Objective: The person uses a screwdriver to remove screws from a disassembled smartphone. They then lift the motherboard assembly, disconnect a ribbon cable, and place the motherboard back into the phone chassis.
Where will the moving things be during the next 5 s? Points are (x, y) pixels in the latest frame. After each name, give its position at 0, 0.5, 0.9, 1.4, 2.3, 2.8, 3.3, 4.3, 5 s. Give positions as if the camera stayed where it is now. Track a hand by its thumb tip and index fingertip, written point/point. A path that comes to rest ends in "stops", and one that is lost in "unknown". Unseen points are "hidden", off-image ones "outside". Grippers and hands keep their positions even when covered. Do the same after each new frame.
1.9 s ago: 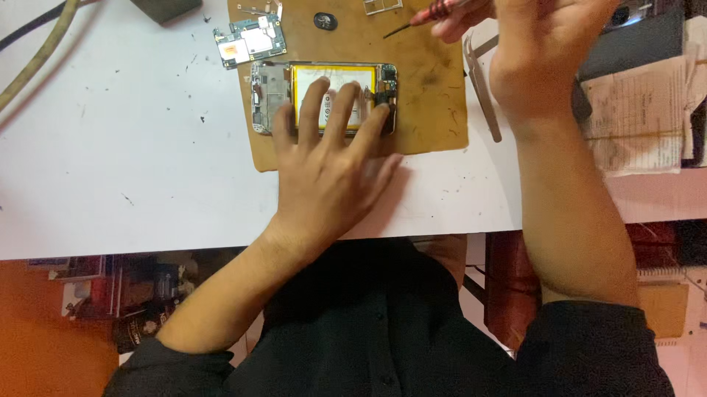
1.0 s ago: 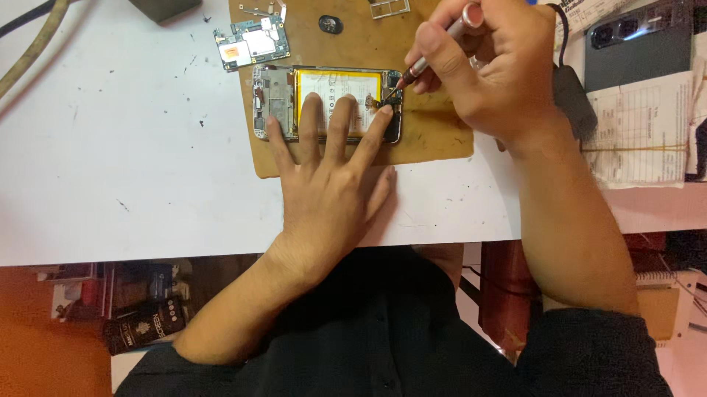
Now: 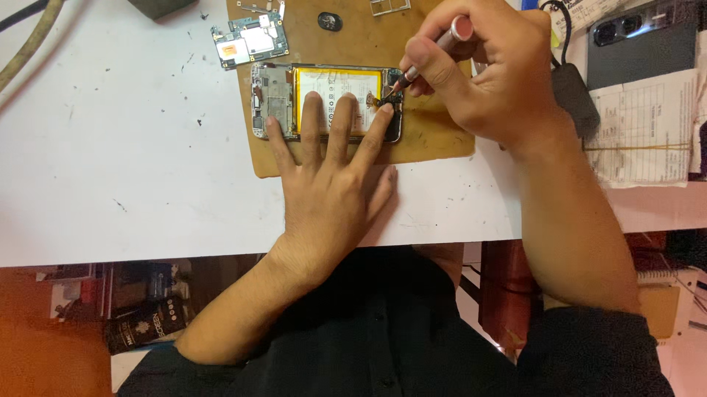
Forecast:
red and silver precision screwdriver: (423, 62) (421, 65) (424, 63) (446, 68) (396, 129) (381, 131) (376, 127) (396, 118) (435, 118)
left hand: (390, 173)/(390, 111) (392, 174)/(389, 114) (392, 175)/(389, 114) (387, 152)/(361, 128) (281, 116)/(296, 110) (278, 116)/(292, 111) (284, 119)/(296, 106) (274, 118)/(311, 103) (324, 152)/(321, 132)
right hand: (410, 43)/(423, 53) (408, 44)/(422, 52) (416, 34)/(423, 54) (467, 18)/(474, 25) (454, 156)/(435, 125) (420, 162)/(414, 128) (411, 160)/(407, 128) (434, 146)/(430, 115) (496, 112)/(474, 86)

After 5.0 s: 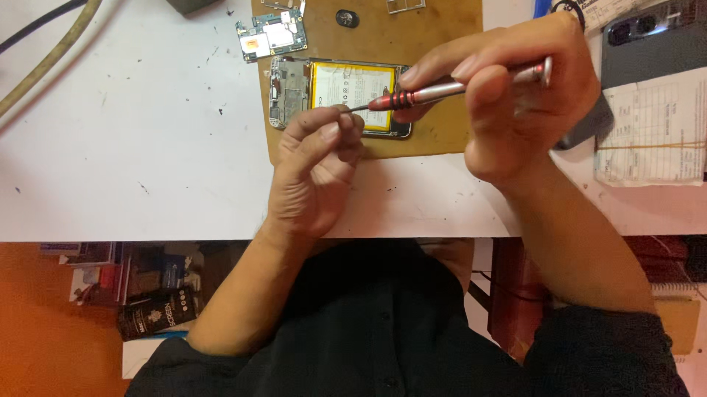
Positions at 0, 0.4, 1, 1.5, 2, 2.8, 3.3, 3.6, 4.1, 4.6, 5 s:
red and silver precision screwdriver: (440, 92) (446, 96) (426, 106) (425, 107) (426, 106) (400, 65) (417, 54) (448, 30) (439, 40) stops
left hand: (336, 138)/(333, 119) (339, 140)/(324, 123) (330, 134)/(324, 112) (334, 129)/(318, 125) (335, 130)/(317, 129) (348, 127)/(309, 129) (354, 136)/(322, 120) (414, 146)/(405, 106) (409, 144)/(393, 107) stops
right hand: (495, 79)/(479, 64) (506, 79)/(485, 64) (464, 92)/(459, 80) (463, 101)/(458, 83) (463, 103)/(460, 84) (427, 19)/(424, 44) outside/(435, 34) outside/(460, 31) (458, 2)/(439, 41) outside/(436, 42) outside/(435, 44)

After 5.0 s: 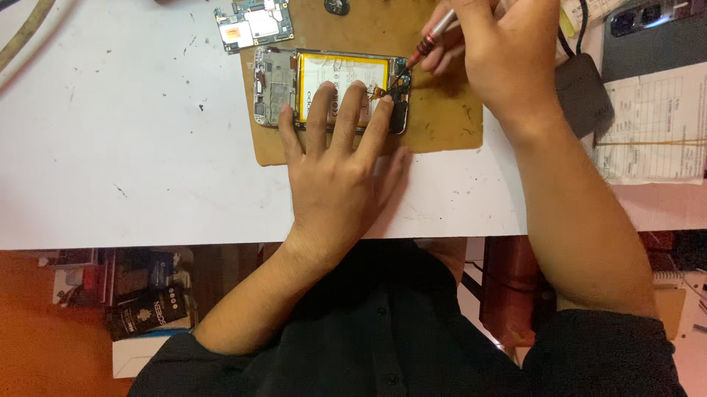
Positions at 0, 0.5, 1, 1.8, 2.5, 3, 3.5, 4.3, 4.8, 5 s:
red and silver precision screwdriver: (434, 35) (432, 40) (428, 44) hidden hidden hidden hidden (407, 16) stops
left hand: (403, 150)/(387, 106) (406, 150)/(387, 106) (404, 150)/(387, 106) (400, 147)/(389, 112) (401, 149)/(387, 115) (401, 148)/(388, 117) (400, 157)/(374, 109) (410, 154)/(396, 93) stops
right hand: outside/(433, 38) outside/(432, 42) outside/(429, 46) (412, 81)/(422, 84) (394, 65)/(399, 66) (410, 80)/(383, 66) (401, 51)/(420, 62) (422, 77)/(422, 70) (410, 103)/(407, 97) (418, 107)/(406, 98)

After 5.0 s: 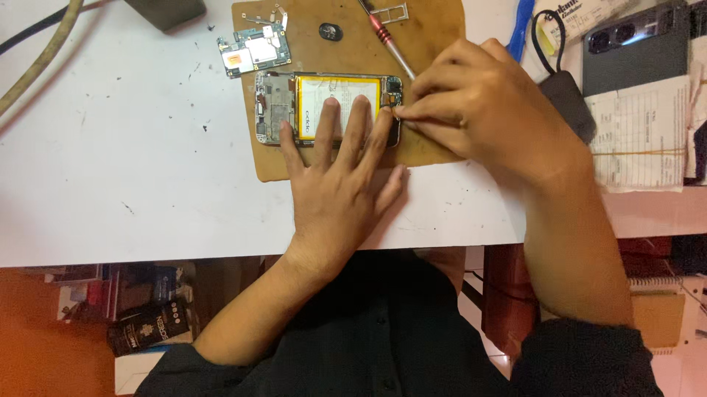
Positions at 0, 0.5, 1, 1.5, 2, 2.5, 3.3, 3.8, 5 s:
opened smartphone with yellow-edged battery: (328, 109) (328, 109) (327, 109) (326, 121) (336, 124) (359, 146) (367, 148) (365, 146) (323, 97)
left hand: (403, 170)/(389, 113) (404, 168)/(391, 114) (402, 163)/(388, 118) (405, 156)/(378, 128) (360, 193)/(364, 143) (369, 193)/(353, 170) (383, 202)/(354, 182) (366, 194)/(354, 168) (281, 141)/(276, 133)
right hand: (407, 126)/(395, 118) (407, 120)/(405, 119) (407, 109)/(392, 73) (400, 142)/(392, 105) (402, 134)/(386, 127) (378, 186)/(374, 165) (395, 184)/(377, 173) (388, 183)/(373, 158) (462, 49)/(426, 52)

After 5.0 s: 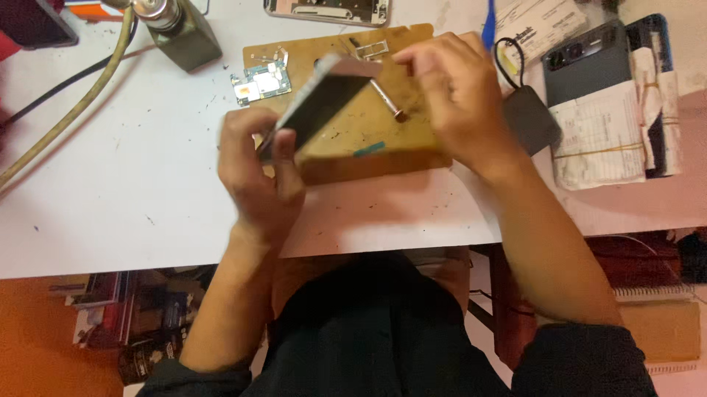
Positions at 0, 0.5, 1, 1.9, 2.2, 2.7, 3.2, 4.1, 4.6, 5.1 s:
red and silver precision screwdriver: (378, 88) (378, 69) (402, 54) (418, 48) stops
opened smartphone with yellow-edged battery: (315, 107) (353, 150) (349, 146) (339, 130) (335, 127) stops
left hand: (279, 136)/(276, 134) (333, 166)/(343, 169) (358, 187)/(326, 110) (341, 175)/(325, 111) (313, 192)/(278, 94) (304, 184)/(259, 77) (313, 175)/(295, 109) (309, 170)/(299, 108) (312, 172)/(298, 107) (314, 179)/(293, 109)
right hand: (421, 62)/(398, 69) (406, 91)/(404, 85) (419, 77)/(424, 75) (380, 166)/(368, 103) (386, 184)/(377, 79) (376, 187)/(371, 91) (402, 135)/(395, 81) (393, 132)/(377, 101) (392, 145)/(382, 116) (377, 167)/(361, 109)

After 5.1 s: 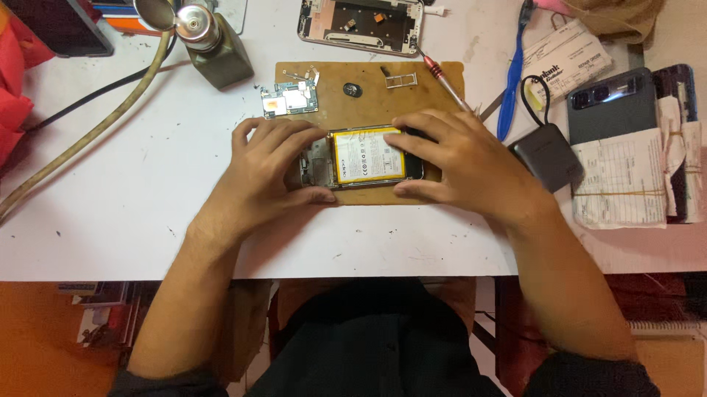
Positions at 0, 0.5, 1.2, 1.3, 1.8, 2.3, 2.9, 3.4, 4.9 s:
opened smartphone with yellow-edged battery: (361, 157) (358, 157) (356, 158) (355, 159) (358, 161) (366, 149) (351, 169) (352, 159) (360, 162)
left hand: (339, 207)/(323, 139) (333, 196)/(330, 162) (354, 188)/(338, 137) (354, 186)/(341, 140) (357, 190)/(343, 140) (346, 188)/(323, 122) (321, 170)/(315, 126) (304, 159)/(295, 121) (294, 159)/(301, 130)
right hand: (400, 198)/(389, 141) (396, 203)/(383, 161) (372, 183)/(370, 133) (370, 183)/(366, 136) (361, 206)/(356, 137) (376, 194)/(388, 111) (360, 219)/(358, 145) (374, 207)/(371, 137) (382, 208)/(381, 143)

